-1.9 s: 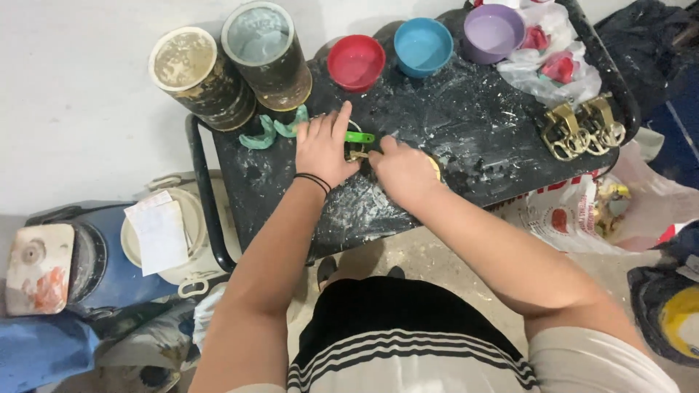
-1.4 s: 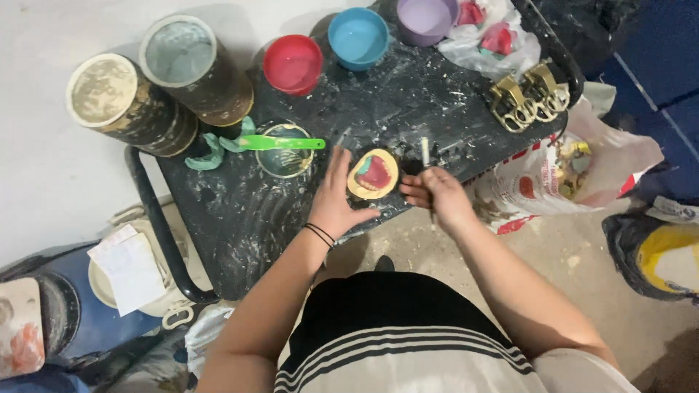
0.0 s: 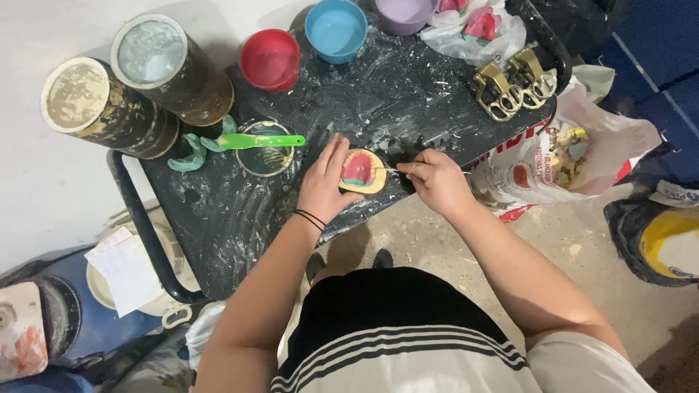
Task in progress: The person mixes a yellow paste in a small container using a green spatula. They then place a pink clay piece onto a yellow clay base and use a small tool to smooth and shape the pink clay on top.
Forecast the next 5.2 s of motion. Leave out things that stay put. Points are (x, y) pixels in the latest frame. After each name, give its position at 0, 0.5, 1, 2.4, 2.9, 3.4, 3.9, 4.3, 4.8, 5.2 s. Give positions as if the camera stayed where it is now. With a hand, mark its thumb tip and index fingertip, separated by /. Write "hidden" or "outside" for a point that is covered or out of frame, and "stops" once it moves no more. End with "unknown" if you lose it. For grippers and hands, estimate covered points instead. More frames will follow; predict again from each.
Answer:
small metal sculpting tool: (402, 170) (406, 185) (308, 156) (332, 149) (406, 175) (419, 168) (413, 170) (416, 166) (411, 155) (411, 169)
left hand: (361, 198)/(345, 138) (372, 196)/(345, 139) (303, 177)/(257, 105) (295, 185)/(262, 122) (342, 201)/(324, 171) (342, 201)/(327, 176) (339, 201)/(328, 179) (339, 202)/(329, 181) (338, 203)/(330, 182) (351, 198)/(330, 148)
right hand: (410, 174)/(401, 168) (412, 190)/(406, 184) (314, 163)/(301, 157) (341, 145)/(334, 141) (413, 174)/(408, 175) (426, 168)/(422, 169) (417, 174)/(411, 171) (423, 169)/(419, 165) (418, 158)/(412, 154) (417, 175)/(412, 170)

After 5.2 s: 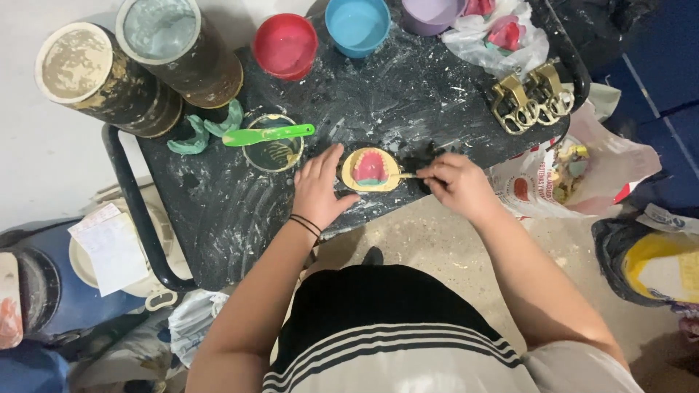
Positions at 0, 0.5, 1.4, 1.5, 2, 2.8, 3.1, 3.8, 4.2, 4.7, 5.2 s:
small metal sculpting tool: (421, 175) (422, 175) (417, 194) (407, 201) (303, 153) (427, 154) (423, 158) (416, 196) (305, 144) (294, 160) (381, 161)
left hand: (357, 198)/(340, 145) (365, 197)/(348, 145) (361, 212)/(334, 166) (357, 213)/(329, 170) (302, 164)/(267, 103) (368, 198)/(352, 137) (346, 190)/(349, 144) (336, 196)/(331, 156) (289, 185)/(273, 115) (290, 169)/(268, 111) (311, 188)/(284, 139)
right hand: (425, 182)/(422, 176) (427, 182)/(423, 176) (422, 201)/(419, 194) (414, 208)/(410, 201) (315, 157)/(312, 156) (427, 153)/(417, 162) (424, 162)/(421, 154) (423, 201)/(416, 195) (319, 144)/(327, 150) (314, 153)/(312, 161) (386, 164)/(384, 157)

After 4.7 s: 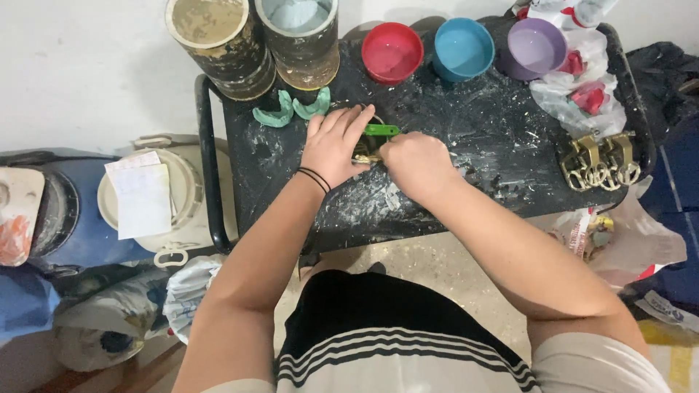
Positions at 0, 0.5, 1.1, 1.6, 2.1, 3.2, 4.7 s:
small metal sculpting tool: (378, 158) (469, 182) (471, 217) (473, 218) (471, 214) (469, 215) (483, 207)
left hand: (365, 166)/(371, 106) (393, 189)/(383, 137) (399, 219)/(400, 192) (397, 219)/(403, 199) (398, 218)/(405, 201) stops
right hand: (399, 158)/(395, 164) (474, 186)/(472, 178) (474, 220)/(472, 218) (477, 221)/(475, 218) (474, 220)/(472, 214) (475, 223)/(472, 215) (487, 207)/(489, 209)

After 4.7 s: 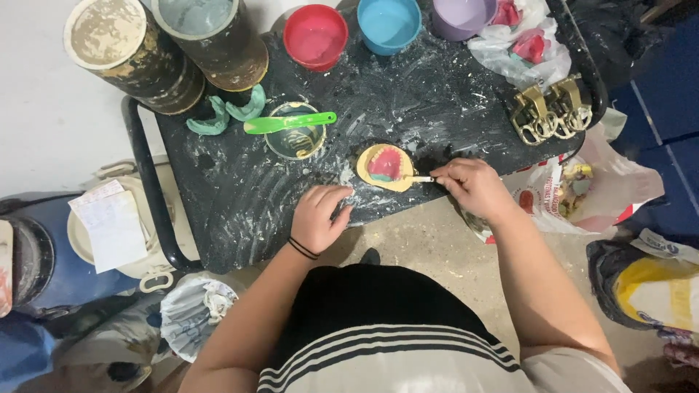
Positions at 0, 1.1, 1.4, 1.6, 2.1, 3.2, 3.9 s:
pink denture on yellow plaster base: (384, 167) (400, 166) stops
small metal sculpting tool: (433, 179) (431, 201) (438, 192) (437, 189) (437, 179) (441, 179) (447, 177)
left hand: (348, 206)/(353, 192) (398, 196)/(379, 140) (397, 204)/(374, 145) (387, 206)/(365, 153) (368, 211)/(356, 178) (366, 210)/(364, 187) (366, 211)/(364, 189)
right hand: (435, 179)/(439, 180) (433, 206)/(433, 202) (437, 195)/(437, 191) (435, 191)/(437, 189) (442, 182)/(441, 177) (446, 184)/(445, 181) (452, 183)/(450, 176)

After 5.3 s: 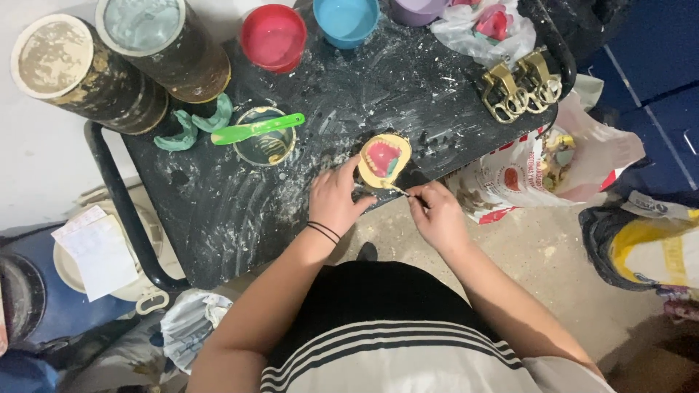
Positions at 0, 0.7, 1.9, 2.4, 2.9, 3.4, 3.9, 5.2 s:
small metal sculpting tool: (410, 195) (279, 149) (405, 191) (401, 197) (408, 188) (411, 185) (422, 179) (431, 176)
left hand: (376, 201)/(357, 156) (276, 172)/(258, 103) (336, 209)/(329, 184) (337, 209)/(335, 191) (335, 207)/(336, 192) (335, 208)/(336, 195) (335, 208)/(336, 194) (339, 205)/(337, 188)
right hand: (412, 198)/(411, 195) (282, 137)/(287, 141) (410, 194)/(403, 188) (409, 202)/(403, 199) (415, 190)/(411, 188) (416, 187)/(413, 185) (427, 180)/(424, 179) (434, 185)/(432, 179)

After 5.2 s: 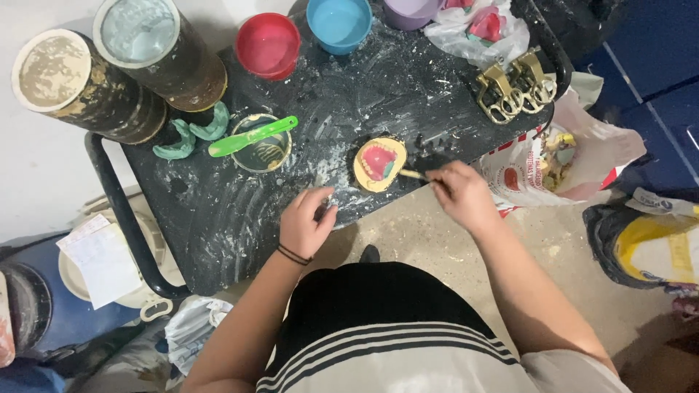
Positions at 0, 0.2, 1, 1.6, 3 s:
small metal sculpting tool: (427, 178) (426, 169) (413, 160) (418, 177) (275, 153)
left hand: (335, 208)/(333, 192) (371, 206)/(350, 146) (367, 203)/(365, 138) (364, 198)/(367, 130) (271, 178)/(248, 111)
right hand: (430, 186)/(428, 180) (433, 177)/(427, 174) (414, 166)/(410, 160) (419, 182)/(417, 177) (287, 143)/(292, 150)

